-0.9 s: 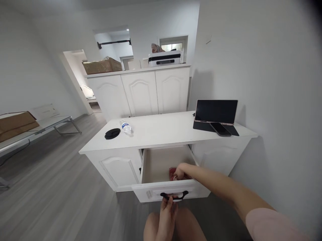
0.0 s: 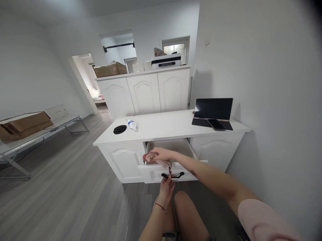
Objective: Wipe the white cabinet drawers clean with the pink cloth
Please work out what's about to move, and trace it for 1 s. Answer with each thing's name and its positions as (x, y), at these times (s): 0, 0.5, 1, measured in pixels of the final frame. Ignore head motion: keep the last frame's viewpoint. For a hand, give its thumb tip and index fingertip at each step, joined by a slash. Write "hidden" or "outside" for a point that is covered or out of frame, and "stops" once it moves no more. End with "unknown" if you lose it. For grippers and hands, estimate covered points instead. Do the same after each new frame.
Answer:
pink cloth: (153, 159) (155, 163) (176, 162)
right hand: (151, 162)/(148, 158) (157, 174)/(151, 174) (175, 172)/(168, 169)

